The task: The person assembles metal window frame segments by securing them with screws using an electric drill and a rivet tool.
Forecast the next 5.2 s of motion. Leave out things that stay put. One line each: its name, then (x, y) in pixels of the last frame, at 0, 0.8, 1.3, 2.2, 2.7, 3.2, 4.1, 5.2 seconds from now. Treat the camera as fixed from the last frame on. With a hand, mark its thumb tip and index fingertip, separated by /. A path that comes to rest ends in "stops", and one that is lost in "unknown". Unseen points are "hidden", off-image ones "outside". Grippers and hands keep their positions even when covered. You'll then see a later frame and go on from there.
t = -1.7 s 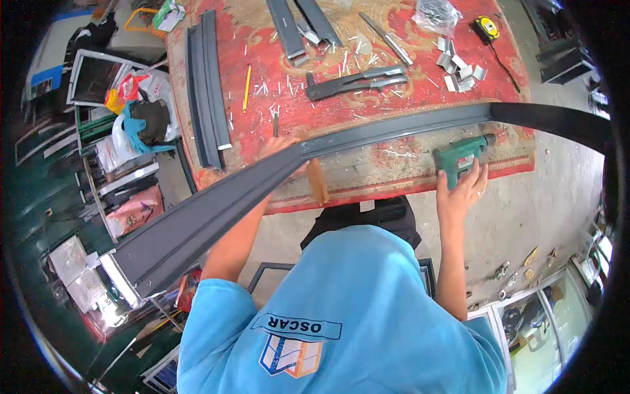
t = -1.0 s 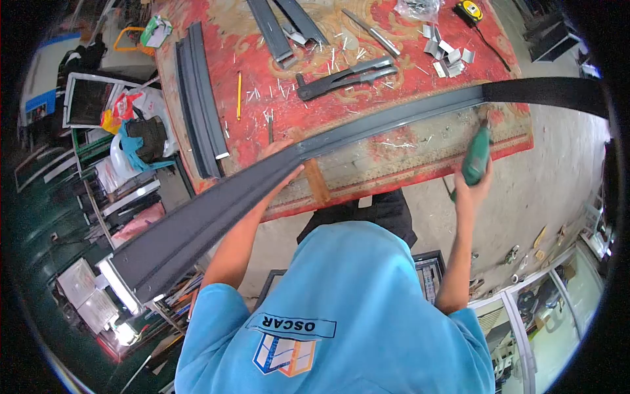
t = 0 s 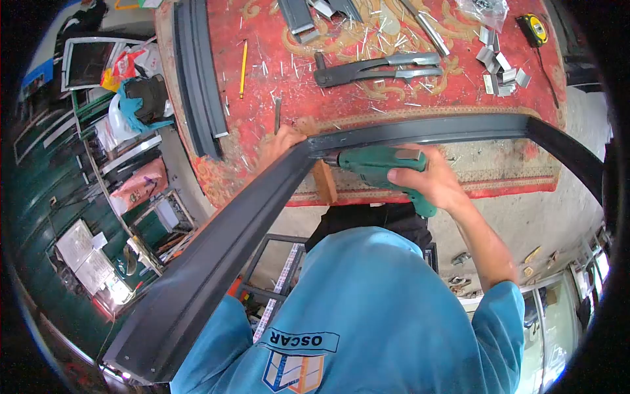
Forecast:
green electric drill: (382, 165) (381, 154) (379, 157) (377, 154) (376, 154) (370, 153) (404, 163) (506, 162)
right hand: (391, 175)/(392, 157) (392, 165)/(389, 142) (394, 172)/(383, 142) (391, 173)/(380, 140) (389, 173)/(378, 140) (389, 173)/(372, 139) (420, 184)/(410, 148) (482, 165)/(524, 175)

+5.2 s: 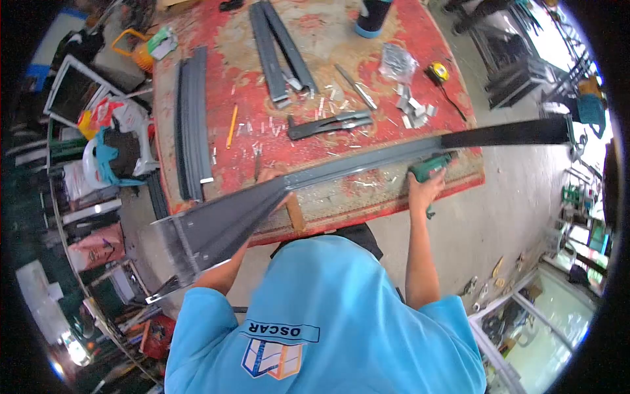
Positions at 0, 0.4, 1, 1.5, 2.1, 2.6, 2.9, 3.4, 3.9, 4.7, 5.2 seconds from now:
black hand rivet tool: (327, 125) (327, 125) (327, 125) (323, 128) (347, 123) (315, 140) (314, 141) (295, 150) (301, 147) (340, 191) (320, 204)
left hand: (289, 193)/(281, 174) (280, 199)/(270, 176) (216, 152)/(214, 149) (216, 134)/(214, 138) (230, 150)/(232, 148) (236, 98)/(246, 101) (242, 94)/(253, 99) (237, 97)/(252, 95) (258, 94)/(277, 91) (242, 188)/(233, 172) (282, 196)/(279, 174)
right hand: (412, 175)/(446, 170) (412, 183)/(441, 170) (337, 135)/(332, 112) (335, 133)/(331, 115) (360, 137)/(364, 128) (326, 178)/(316, 160) (317, 184)/(306, 159) (312, 187)/(301, 167) (316, 182)/(309, 144) (334, 199)/(333, 185) (320, 205)/(326, 203)

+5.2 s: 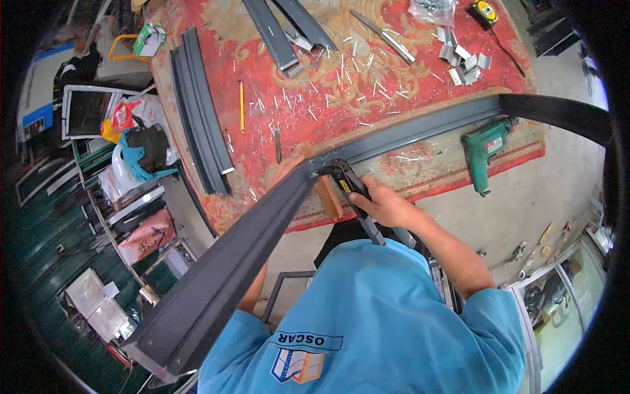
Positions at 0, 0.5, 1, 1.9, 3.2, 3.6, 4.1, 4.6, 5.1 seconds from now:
U-shaped dark metal window frame: (413, 130) (411, 140) stops
right hand: (352, 197)/(361, 190) (352, 191)/(358, 185) (352, 189)/(358, 179) (344, 189)/(360, 178) (339, 206)/(349, 201) (354, 200)/(365, 203) (338, 204)/(351, 203) (357, 200)/(367, 200) (369, 198)/(358, 191)

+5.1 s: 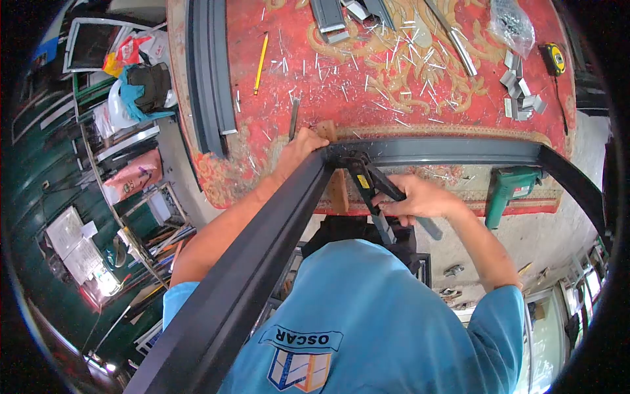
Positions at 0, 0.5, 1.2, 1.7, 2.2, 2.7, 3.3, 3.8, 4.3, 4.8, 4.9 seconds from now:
black hand rivet tool: (376, 187) (374, 186) (382, 186) (403, 97) stops
U-shaped dark metal window frame: (437, 151) (437, 150) (439, 150) (445, 154) (451, 149) (458, 159) (479, 192) (462, 168) (453, 270) (434, 370) (432, 371)
left hand: (323, 160)/(327, 143) (323, 159)/(325, 142) (323, 158)/(324, 142) (334, 174)/(323, 144) (335, 173)/(327, 151) (331, 189)/(319, 155) (330, 194)/(315, 162) (328, 180)/(317, 159) (262, 240)/(240, 200) (233, 318)/(235, 273) (229, 320)/(221, 264)
right hand: (389, 212)/(377, 198) (378, 211)/(380, 207) (371, 214)/(386, 206) (416, 117)/(413, 92) (450, 214)/(462, 195) (559, 233)/(583, 233) (583, 202)/(593, 201) (558, 177)/(568, 174) unknown

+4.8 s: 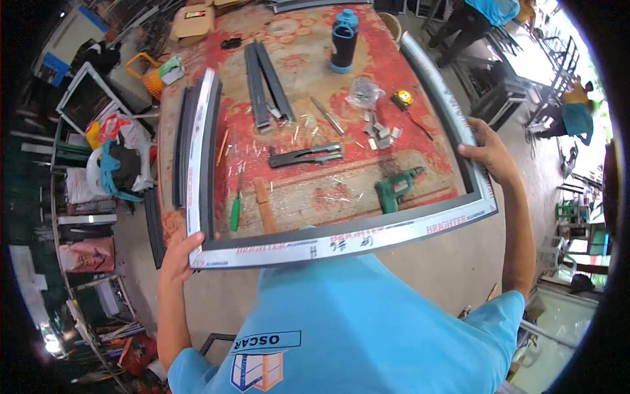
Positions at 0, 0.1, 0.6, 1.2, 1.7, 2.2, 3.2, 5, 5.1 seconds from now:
U-shaped dark metal window frame: (349, 239) (351, 245) (330, 182) (280, 23) (262, 4) (268, 2) (207, 105) (208, 99) (206, 105)
long dark gray metal profile: (187, 138) (187, 138) (187, 138) (187, 138) (187, 138) (167, 144) (132, 167) (318, 183) (327, 182)
left hand: (203, 236)/(207, 219) (199, 241)/(198, 217) (155, 193)/(183, 184) (140, 83)/(172, 85) (148, 132)/(159, 135) (191, 182)/(183, 175) (128, 166)/(136, 151) (343, 182)/(332, 171) (350, 180)/(338, 172)
right hand: (461, 148)/(464, 124) (459, 158)/(456, 131) (459, 117)/(446, 118) (488, 9)/outside outside outside outside outside outside

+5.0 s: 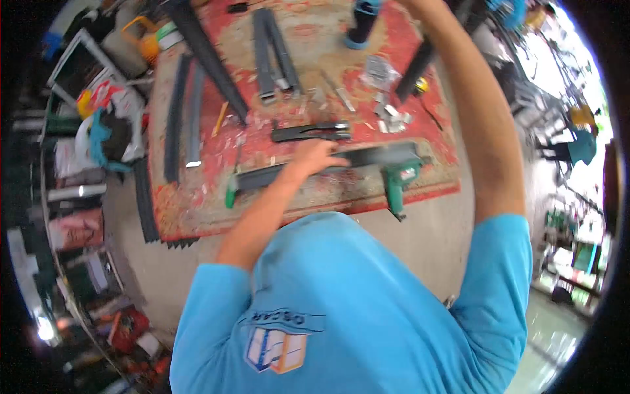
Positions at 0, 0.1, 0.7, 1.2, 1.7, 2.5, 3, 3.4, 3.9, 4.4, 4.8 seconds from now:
U-shaped dark metal window frame: (212, 64) (209, 71) (214, 83) (214, 82) (215, 83) outside outside (173, 13) (350, 6) outside outside
long dark gray metal profile: (325, 164) (334, 163) (338, 171) (341, 167) (340, 167) stops
left hand: (353, 166)/(340, 152) (359, 164)/(346, 154) (365, 165)/(351, 161) (367, 158)/(356, 154) (350, 174)/(352, 150) (224, 96)/(199, 87) (243, 109)/(228, 100) (194, 57)/(188, 48) (156, 48)/(171, 66) (136, 99)/(151, 100) (206, 166)/(187, 130)
right hand: outside outside outside outside outside outside (429, 77)/(441, 71) (459, 48)/(459, 52) (486, 54)/(472, 55) (499, 79)/(484, 63) (450, 123)/(456, 86)

